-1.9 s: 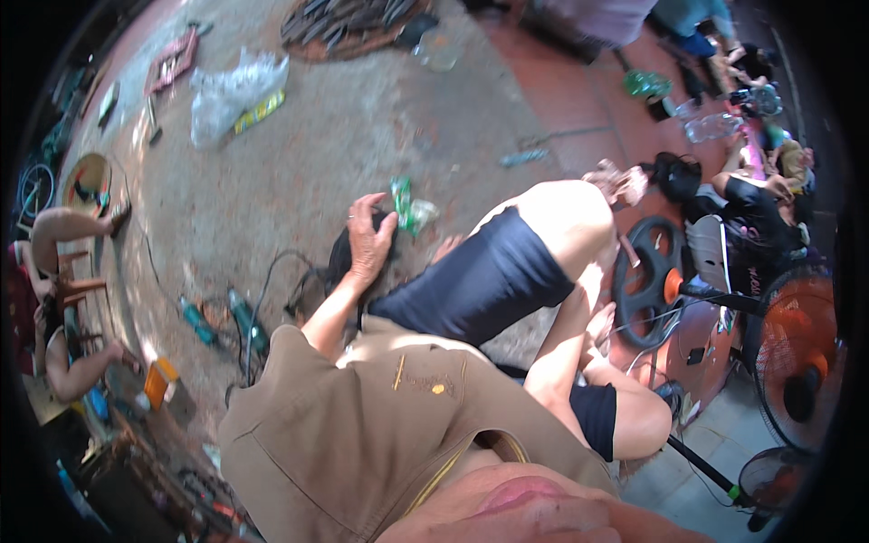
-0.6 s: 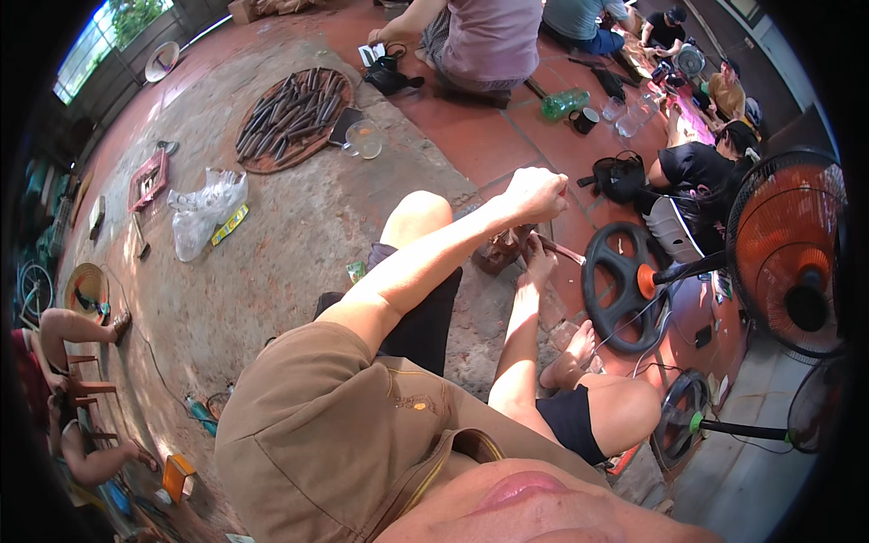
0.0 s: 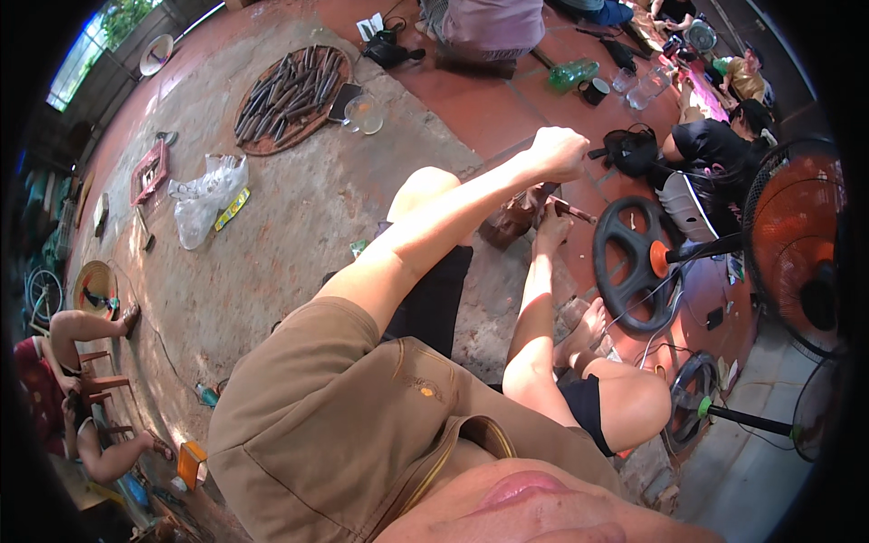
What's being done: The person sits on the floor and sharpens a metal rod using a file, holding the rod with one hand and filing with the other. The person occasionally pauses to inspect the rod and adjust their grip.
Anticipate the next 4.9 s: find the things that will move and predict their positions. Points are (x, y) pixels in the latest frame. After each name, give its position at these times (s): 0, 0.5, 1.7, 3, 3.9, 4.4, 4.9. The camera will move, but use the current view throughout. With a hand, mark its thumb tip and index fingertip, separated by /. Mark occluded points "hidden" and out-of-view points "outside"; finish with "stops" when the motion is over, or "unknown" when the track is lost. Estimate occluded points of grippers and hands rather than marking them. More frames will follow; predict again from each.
reddish rod-shaped hand tool: (572, 210) (550, 228) (561, 203) (570, 200) (576, 203) (565, 191) (566, 196)
carved dark wooden statue: (516, 216) (516, 191) (526, 195) (521, 196) stops
left hand: (577, 168)/(576, 158) (563, 148)/(560, 137) (568, 163)/(564, 152) (575, 161)/(566, 149) (539, 80)/(532, 71) (409, 80)/(404, 82) (416, 82)/(401, 73)
right hand: (548, 198)/(545, 201) (528, 210)/(528, 211) (538, 197)/(537, 201) (545, 190)/(544, 194) (549, 194)/(547, 193) (538, 185)/(534, 187) (540, 188)/(536, 188)

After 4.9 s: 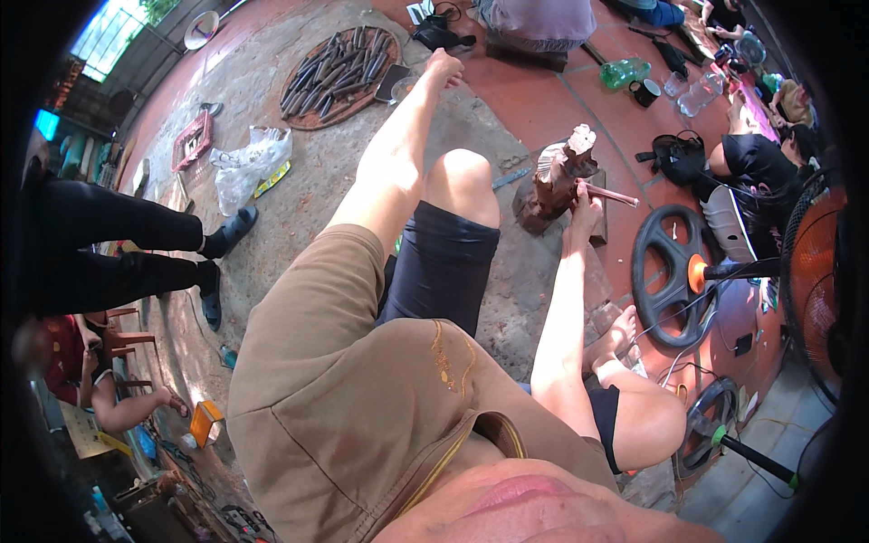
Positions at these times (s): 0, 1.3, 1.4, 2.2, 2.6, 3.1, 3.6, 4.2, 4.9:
reddish rod-shaped hand tool: (608, 194) (594, 188) (615, 197) (607, 191) (603, 196) (606, 183) (596, 190) (608, 175) (601, 173)
carved dark wooden statue: (554, 182) (554, 182) (554, 182) (540, 193) (550, 188) (573, 187) (593, 192) (567, 186) (562, 189)
left hand: (462, 66)/(447, 56) (397, 212)/(388, 211) (379, 239)/(371, 234) (624, 147)/(620, 133) (616, 151)/(609, 141) (610, 143)/(606, 133) (607, 140)/(603, 134) (614, 151)/(612, 144) (608, 150)/(601, 142)

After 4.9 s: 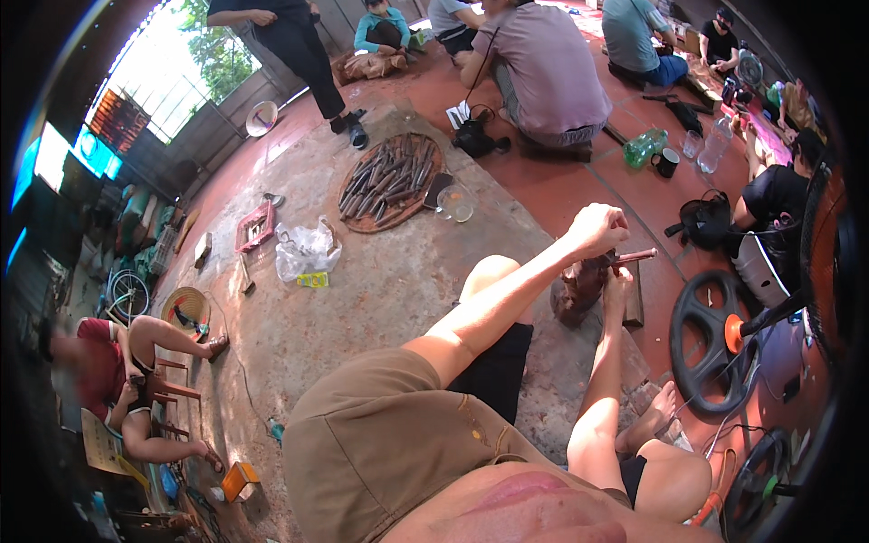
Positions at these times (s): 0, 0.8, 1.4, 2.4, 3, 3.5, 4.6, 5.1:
reddish rod-shaped hand tool: (629, 258) (635, 255) (634, 259) (639, 252) (637, 265) (634, 311) hidden hidden
carved dark wooden statue: (581, 282) (579, 287) (576, 281) (585, 286) (581, 285) (582, 285) (591, 250) (591, 250)
left hand: (627, 236)/(621, 229) (629, 236)/(625, 228) (626, 231)/(622, 224) (631, 234)/(626, 226) (629, 235)/(624, 227) (631, 234)/(626, 227) (643, 381)/(648, 377) (643, 382)/(649, 379)
right hand: (608, 267)/(607, 269) (610, 266)/(608, 268) (608, 266)/(607, 266) (610, 258)/(612, 260) (610, 264)/(609, 270) (616, 293)/(612, 292) (590, 329)/(589, 327) (587, 330)/(586, 328)

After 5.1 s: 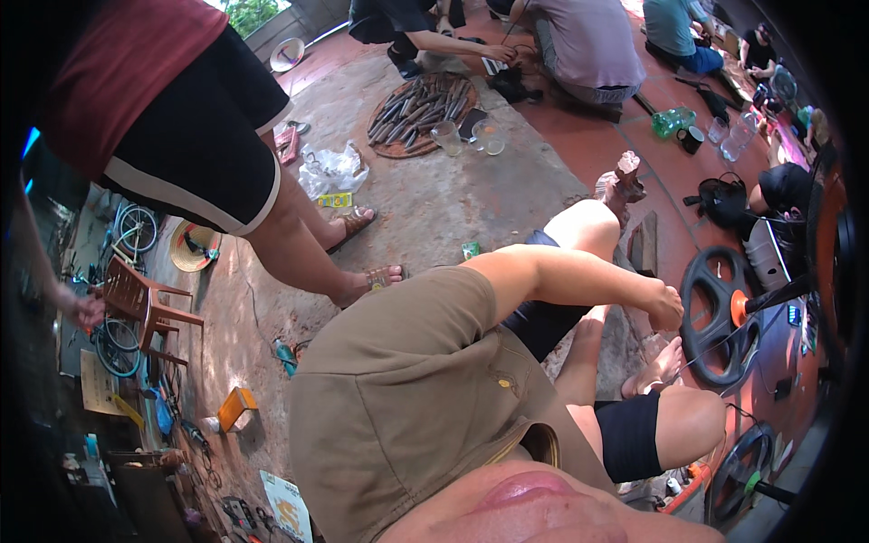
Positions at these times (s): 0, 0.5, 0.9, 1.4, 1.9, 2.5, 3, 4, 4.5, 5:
reddish rod-shaped hand tool: hidden hidden hidden hidden (634, 294) (642, 291) (649, 268) (651, 260) (651, 257) (640, 259)
carved dark wooden statue: (619, 189) (619, 189) (619, 189) (619, 189) (619, 189) (606, 222) (613, 226) (608, 214) (613, 216) (594, 195)
left hand: (656, 327)/(661, 327) (655, 317)/(659, 317) (656, 320)/(660, 319) (664, 315)/(667, 315) (682, 245)/(689, 239) (642, 160)/(641, 150) (647, 159)/(647, 153) (644, 162)/(644, 162) (637, 162)/(646, 160) (605, 137)/(612, 127)
right hand: (604, 275)/(603, 273) (611, 278)/(610, 277) (609, 276)/(608, 274) (612, 276)/(611, 274) (622, 275)/(620, 279) (631, 272)/(631, 275) (629, 232)/(629, 234) (634, 243)/(632, 245) (632, 235)/(631, 237) (624, 240)/(622, 241)

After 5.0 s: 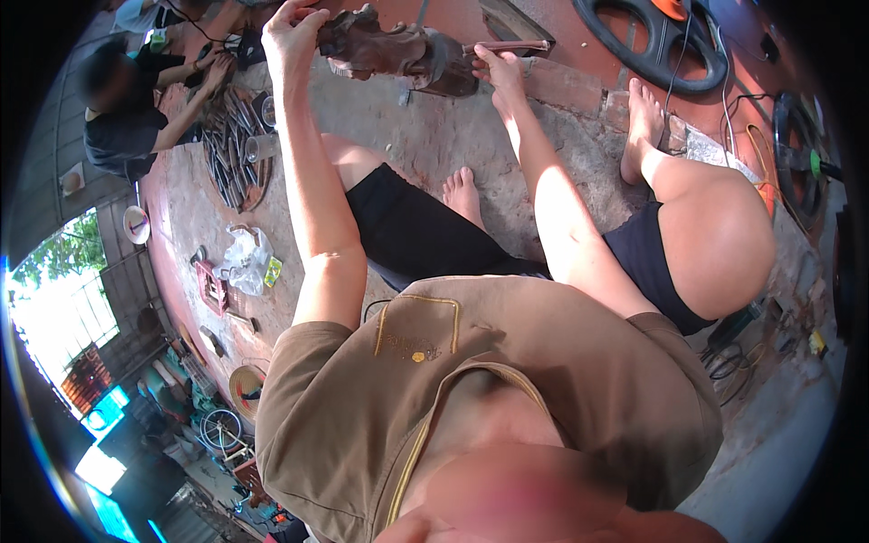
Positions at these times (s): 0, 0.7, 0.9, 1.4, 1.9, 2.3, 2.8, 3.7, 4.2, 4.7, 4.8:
reddish rod-shaped hand tool: (512, 46) (499, 37) (487, 37) (489, 40) (475, 42) (483, 35) (478, 34) (469, 33) (499, 28) (488, 20) (487, 20)
carved dark wooden statue: (396, 53) (419, 64) (418, 72) (415, 63) (418, 69) (425, 64) (422, 73) (432, 70) (431, 73) (439, 70) (443, 71)
left hand: (327, 10)/outside (381, 18)/outside (391, 30)/(399, 3) (386, 13)/outside (388, 32)/(400, 9) (386, 22)/outside (385, 33)/(398, 13) (396, 32)/(412, 13) (395, 30)/(406, 11) (408, 31)/(420, 15) (402, 34)/(413, 16)
right hand: (476, 49)/(476, 49) (464, 56)/(473, 55) (454, 56)/(466, 54) (459, 52)/(471, 50) (453, 51)/(474, 54) (467, 35)/(473, 38) (453, 47)/(464, 45) (447, 46)/(465, 45) (473, 40)/(475, 41) (470, 47)/(474, 40) (464, 47)/(470, 41)

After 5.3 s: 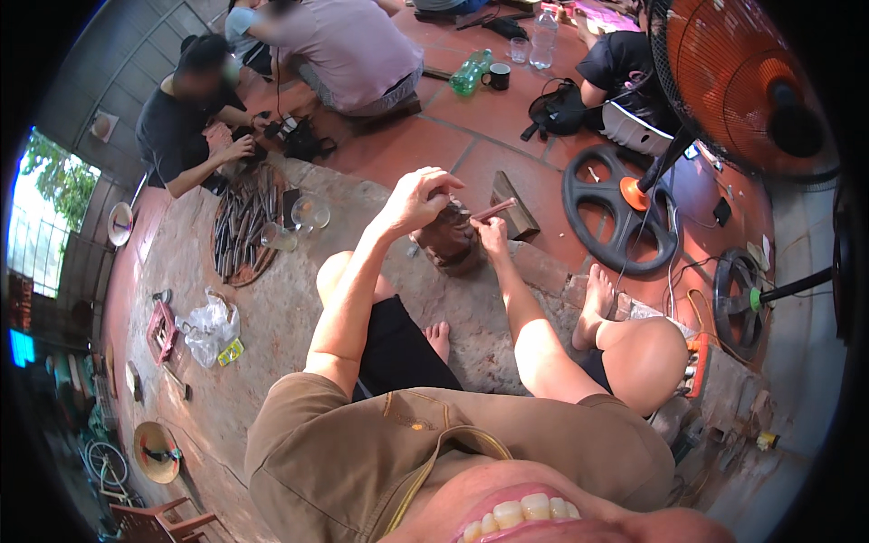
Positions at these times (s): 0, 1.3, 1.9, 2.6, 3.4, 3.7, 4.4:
reddish rod-shaped hand tool: (493, 210) (495, 206) (506, 218) (484, 239) (484, 214) (480, 218) hidden
carved dark wooden statue: (447, 236) (434, 240) (438, 240) (438, 221) (451, 227) (446, 226) (454, 223)
left hand: (439, 200)/(451, 187) (447, 197)/(457, 186) (447, 185)/(454, 169) (444, 149)/(447, 137) (437, 157)/(443, 146) (434, 157)/(439, 146) (435, 160)/(444, 152)
right hand: (464, 220)/(469, 222) (475, 219)/(476, 220) (479, 223)/(481, 227) (468, 244)/(471, 251) (467, 213)/(478, 217) (464, 219)/(472, 222) (466, 211)/(475, 216)

